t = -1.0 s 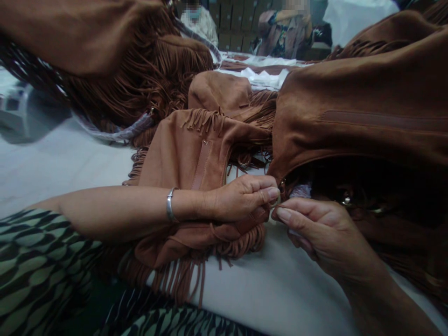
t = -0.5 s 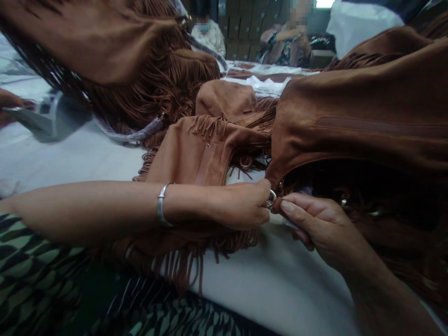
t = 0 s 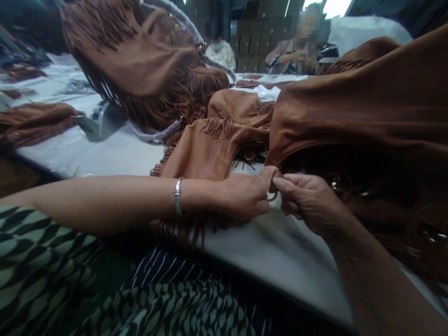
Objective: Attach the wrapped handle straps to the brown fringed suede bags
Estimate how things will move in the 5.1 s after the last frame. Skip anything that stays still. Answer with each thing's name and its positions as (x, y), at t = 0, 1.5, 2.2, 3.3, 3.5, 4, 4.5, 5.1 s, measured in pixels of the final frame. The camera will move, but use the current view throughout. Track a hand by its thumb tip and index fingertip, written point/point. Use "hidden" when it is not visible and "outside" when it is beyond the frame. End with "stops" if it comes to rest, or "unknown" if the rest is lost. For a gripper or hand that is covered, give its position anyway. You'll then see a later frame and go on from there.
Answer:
plastic-wrapped handle strap: hidden (291, 175) (302, 180) (294, 180) (291, 179) (295, 179) (294, 179) (289, 177)
left hand: (266, 202)/(276, 177) (258, 183)/(255, 179) (261, 188)/(255, 183) (256, 183)/(256, 184) (256, 183)/(255, 183) (255, 185)/(255, 182) (255, 183)/(256, 182) (257, 186)/(254, 184)
right hand: (271, 180)/(278, 194) (267, 191)/(265, 203) (267, 199)/(270, 209) (262, 195)/(265, 208) (261, 193)/(265, 207) (263, 194)/(265, 206) (262, 194)/(263, 205) (263, 190)/(265, 204)

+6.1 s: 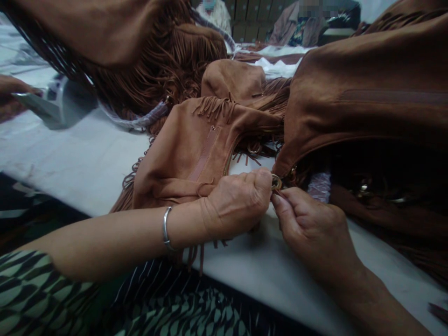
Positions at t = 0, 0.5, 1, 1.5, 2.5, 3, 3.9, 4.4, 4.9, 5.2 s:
plastic-wrapped handle strap: (320, 186) (320, 185) (318, 184) (323, 185) (322, 178) hidden hidden (328, 182) (329, 183) (321, 185)
left hand: (263, 188)/(267, 183) (266, 190)/(266, 186) (268, 189)/(268, 187) (272, 193)/(266, 185) (271, 198)/(267, 190) (268, 207)/(269, 195) (285, 211)/(263, 194) (277, 216)/(263, 199) (281, 213)/(263, 199) (279, 221)/(261, 207)
right hand: (278, 197)/(276, 209) (281, 196)/(278, 211) (280, 194)/(277, 210) (285, 195)/(280, 208) (285, 190)/(280, 202) (283, 197)/(291, 209) (288, 212)/(296, 219) (286, 216)/(293, 225) (291, 219)/(294, 226) (288, 223)/(289, 231)

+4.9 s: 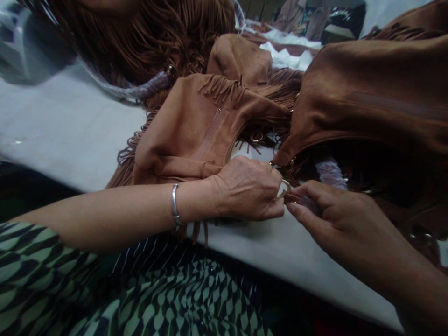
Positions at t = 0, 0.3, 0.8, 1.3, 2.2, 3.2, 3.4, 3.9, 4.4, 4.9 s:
plastic-wrapped handle strap: (330, 173) (323, 174) (319, 170) (314, 168) (310, 168) (300, 183) (299, 184) (290, 188) (313, 172) (294, 169)
left hand: (285, 196)/(267, 184) (281, 203)/(264, 190) (281, 196)/(265, 187) (280, 189)/(262, 185) (275, 191)/(261, 185) (263, 202)/(262, 202) (261, 205)/(259, 206) (267, 214)/(255, 205) (267, 186)/(258, 182) (272, 201)/(266, 196)
right hand: (293, 201)/(294, 207) (291, 204)/(288, 211) (291, 196)/(291, 206) (290, 188)/(287, 187) (285, 188)/(285, 184) (281, 194)/(281, 194) (278, 194)/(280, 193) (283, 178)/(292, 199) (289, 159)/(308, 186) (268, 148)/(281, 168)

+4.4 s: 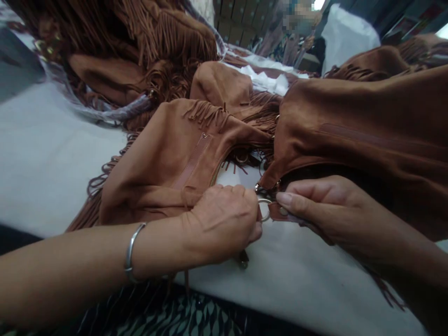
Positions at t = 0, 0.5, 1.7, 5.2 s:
brown fringed suede bag: (174, 166) (170, 170) (177, 191) outside
plastic-wrapped handle strap: (294, 217) (271, 199) outside outside
brown fringed suede bag: (364, 135) (364, 135) (420, 144) (354, 149)
left hand: (253, 215)/(243, 210) (258, 234)/(252, 228) (225, 255)/(219, 250) outside
right hand: (271, 197)/(292, 220) (251, 181)/(265, 197) (319, 136)/(308, 130) (348, 126)/(341, 126)

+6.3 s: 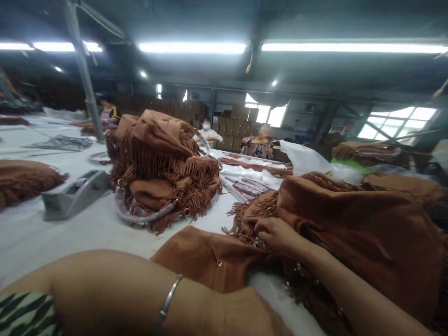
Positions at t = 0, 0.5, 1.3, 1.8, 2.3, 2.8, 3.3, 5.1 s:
brown fringed suede bag: hidden (196, 253) (181, 282) (174, 324) (174, 324) (174, 324) outside (181, 330)
plastic-wrapped handle strap: hidden (232, 187) (230, 218) (230, 260) (249, 308) outside outside (292, 302)
right hand: (257, 235)/(254, 236) (236, 195)/(239, 192) (230, 217)/(237, 225) (275, 335)/(256, 330) (268, 330)/outside (265, 232)/(255, 219) (260, 250)/(253, 232) (252, 241)/(249, 242)

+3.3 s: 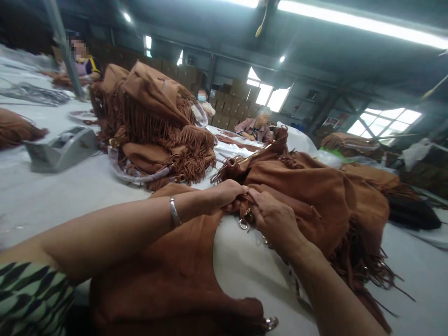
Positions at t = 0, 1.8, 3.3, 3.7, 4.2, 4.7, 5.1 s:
brown fringed suede bag: (168, 266) (179, 258) (193, 260) (185, 268) (190, 258) (185, 270) (188, 268)
plastic-wrapped handle strap: (293, 275) (267, 243) (278, 249) (283, 256) (277, 258) (280, 261) (270, 260)
left hand: (247, 188)/(244, 200) (246, 210)/(249, 201) (257, 220)/(257, 210) (252, 226)/(253, 217) (260, 222)/(254, 216) (254, 220)/(252, 219) (257, 228)/(250, 216)
right hand: (250, 203)/(244, 192) (242, 202)/(238, 203) (270, 205)/(267, 211) (261, 210)/(263, 220) (268, 206)/(264, 215) (261, 212)/(261, 220) (258, 207)/(261, 214)

